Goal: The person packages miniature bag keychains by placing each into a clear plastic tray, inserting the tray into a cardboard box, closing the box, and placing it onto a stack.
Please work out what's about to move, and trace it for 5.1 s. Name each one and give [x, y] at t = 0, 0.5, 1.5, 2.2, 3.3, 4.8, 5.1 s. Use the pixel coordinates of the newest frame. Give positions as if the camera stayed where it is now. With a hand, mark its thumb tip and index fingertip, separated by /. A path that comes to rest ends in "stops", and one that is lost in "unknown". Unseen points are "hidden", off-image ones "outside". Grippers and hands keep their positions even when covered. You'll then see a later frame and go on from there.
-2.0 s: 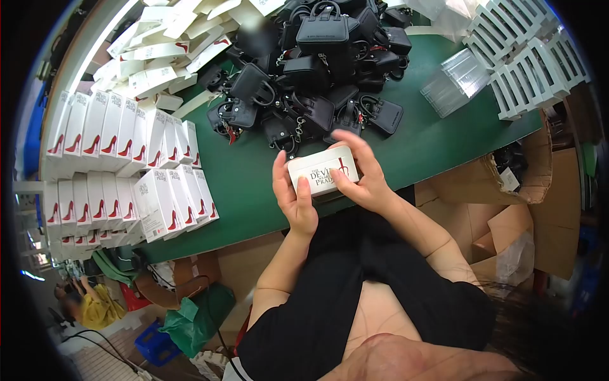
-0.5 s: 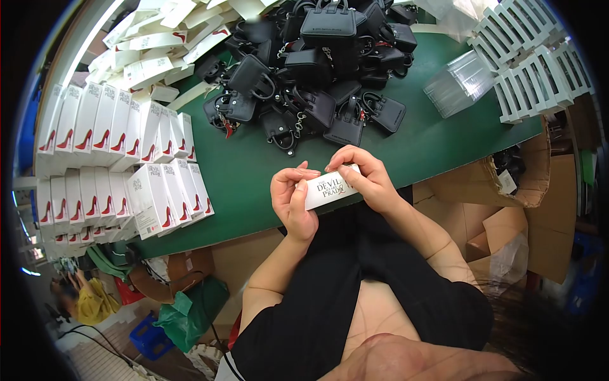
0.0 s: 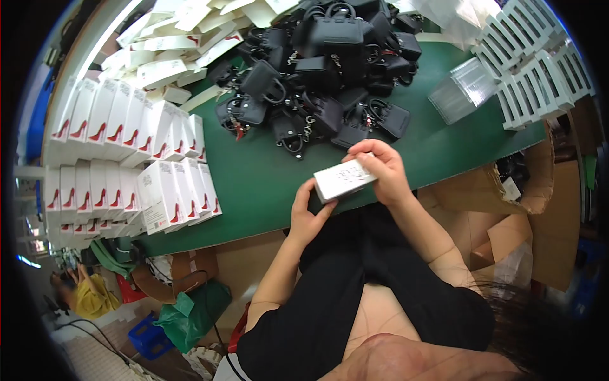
white printed cardboard box: [344, 180] [120, 323] [123, 310] stops
clear plastic tray: hidden hidden [578, 171] [522, 267] outside stops
black miniature bag keychain: [392, 119] [392, 119] [392, 119] [392, 119] [403, 179] [378, 166] [379, 167]
left hand: [354, 235]/[344, 217] [168, 350]/[155, 375] [544, 140]/[535, 135] [463, 265]/[464, 261] [448, 331]/[471, 327] [474, 309]/[484, 314] [478, 308]/[505, 313]
right hand: [393, 197]/[385, 191] [501, 241]/[494, 235] [549, 162]/[554, 148] [535, 198]/[545, 179] [503, 330]/[539, 261] [524, 307]/[513, 210] [527, 290]/[503, 214]

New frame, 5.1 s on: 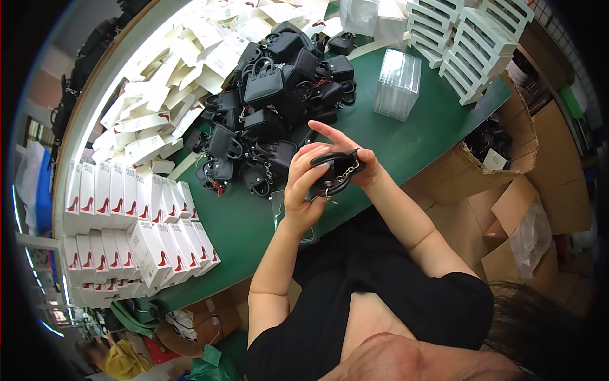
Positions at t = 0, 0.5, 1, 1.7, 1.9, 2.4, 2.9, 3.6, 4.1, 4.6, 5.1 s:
black miniature bag keychain: [335, 169] [317, 168] [315, 171] [323, 182] [322, 183] [316, 183] [323, 183] [330, 187] [336, 200] [325, 197] [334, 179]
left hand: [332, 183]/[329, 167] [315, 172]/[312, 153] [315, 174]/[306, 156] [320, 180]/[318, 172] [320, 180]/[319, 172] [314, 174]/[314, 167] [316, 172]/[315, 170] [327, 187]/[323, 183] [332, 205]/[331, 199] [322, 202]/[318, 196] [330, 191]/[328, 179]
right hand: [361, 156]/[308, 126] [324, 161]/[318, 147] [320, 165]/[313, 157] [332, 169]/[324, 165] [333, 174]/[324, 168] [330, 174]/[322, 166] [332, 164]/[328, 162] [336, 168]/[328, 157] [353, 187]/[344, 186] [363, 175]/[352, 171] [341, 182]/[336, 153]

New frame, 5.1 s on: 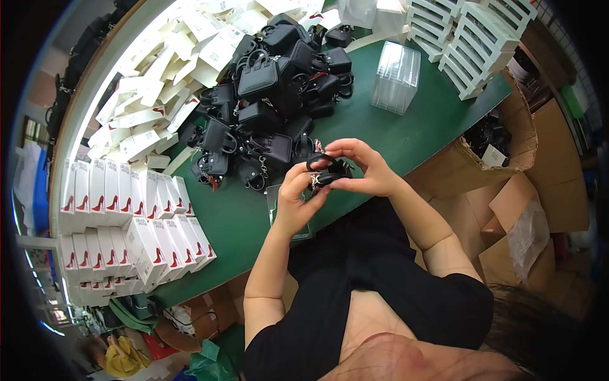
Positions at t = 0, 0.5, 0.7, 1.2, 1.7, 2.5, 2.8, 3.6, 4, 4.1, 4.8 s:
black miniature bag keychain: [329, 174] [347, 164] [351, 160] [315, 178] [287, 220] [291, 214] [286, 213] [281, 220] [290, 217] [291, 217] [284, 217]
left hand: [325, 186]/[323, 174] [321, 183]/[315, 176] [326, 179]/[319, 161] [306, 183]/[288, 158] [282, 214]/[273, 194] [306, 220]/[286, 195] [309, 221]/[294, 192] [295, 235]/[262, 214] unknown
right hand: [336, 178]/[331, 148] [347, 178]/[340, 151] [352, 175]/[347, 141] [332, 173]/[323, 165] [304, 184]/[304, 185] [297, 186]/[298, 184] [299, 186]/[300, 182] [298, 202]/[293, 181] [301, 202]/[296, 181] [306, 201]/[297, 181] [309, 202]/[305, 177]

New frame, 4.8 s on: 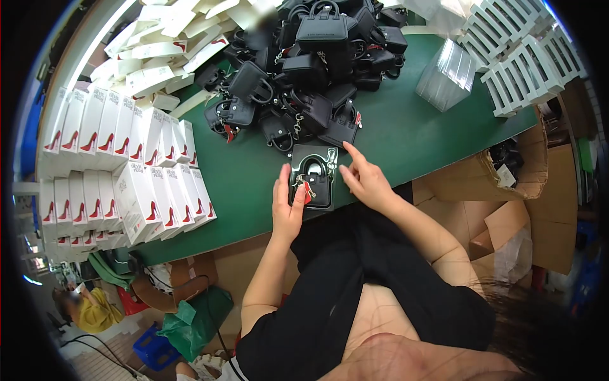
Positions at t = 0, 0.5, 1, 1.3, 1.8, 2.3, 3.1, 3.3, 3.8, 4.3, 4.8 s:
clear plastic tray: [313, 176] [340, 180] [387, 158] [395, 149] [377, 137] [345, 140] [343, 131] [348, 138] [327, 159] [354, 158] hidden
black miniature bag keychain: [312, 189] [341, 200] [386, 175] [393, 165] [373, 152] [344, 158] [342, 150] [344, 160] hidden hidden hidden
white printed cardboard box: hidden hidden [186, 4] outside [283, 169] [294, 173] [329, 170] [330, 172] [329, 161] [363, 156] [359, 152]
left hand: [309, 192]/[292, 168] [322, 208]/[312, 184] [222, 18]/[228, 10] [200, 16]/[207, 2] [264, 177]/[270, 181] [324, 188]/[263, 170] [354, 177]/[296, 160] [355, 178]/[297, 160] [351, 181]/[294, 160] [347, 174]/[337, 147] [328, 152]/[337, 143]
right hand: [342, 177]/[343, 148] [345, 176]/[348, 146] [395, 159]/[403, 129] [403, 149]/[410, 120] [385, 137]/[395, 108] [348, 150]/[362, 110] [354, 152]/[393, 87] [350, 161]/[383, 92] [346, 181]/[336, 147] [366, 165]/[371, 141] [365, 148]/[362, 137]

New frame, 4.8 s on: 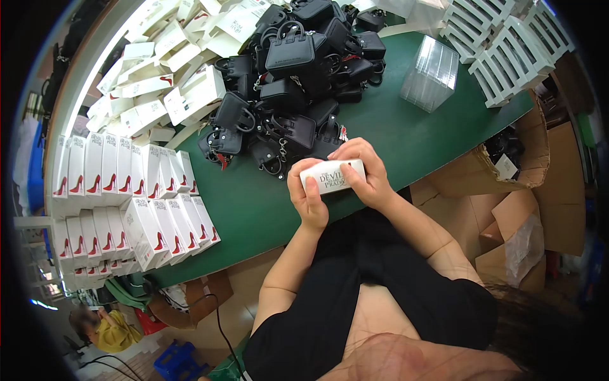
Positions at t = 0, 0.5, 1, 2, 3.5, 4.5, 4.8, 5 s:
white printed cardboard box: [333, 177] [330, 182] [339, 190] [339, 184] [130, 236] [134, 248] stops
clear plastic tray: hidden hidden hidden hidden hidden [446, 64] [445, 78] [439, 104]
left hand: [307, 179]/[316, 168] [303, 183]/[315, 171] [315, 189]/[327, 178] [315, 182]/[311, 176] [142, 244]/[121, 251] [429, 66]/[415, 63] [421, 85]/[405, 87] [415, 114]/[398, 119]
right hand: [343, 170]/[338, 160] [345, 169]/[337, 168] [353, 177]/[349, 177] [348, 171]/[343, 168] [443, 104]/[440, 100] [436, 74]/[439, 60] [440, 78]/[440, 62] [439, 78]/[440, 62]

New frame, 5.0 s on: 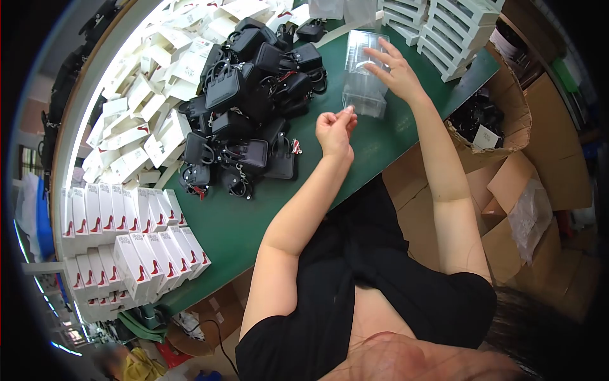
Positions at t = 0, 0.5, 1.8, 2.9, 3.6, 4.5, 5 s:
clear plastic tray: [364, 93] [356, 128] stops
black miniature bag keychain: [281, 165] [281, 165] [274, 189] [301, 186] [299, 197] [305, 204] [304, 201]
left hand: [348, 110]/[333, 119] [333, 181]/[329, 167] [286, 198]/[262, 178] [295, 204]/[289, 179] [291, 191]/[288, 174] [297, 200]/[297, 194] [295, 196]/[295, 190]
right hand: [366, 68]/[365, 52] [330, 100]/[331, 91] [274, 184]/[265, 176] [294, 178]/[290, 175] [290, 180]/[283, 178] [305, 191]/[302, 189] [309, 192]/[301, 188]

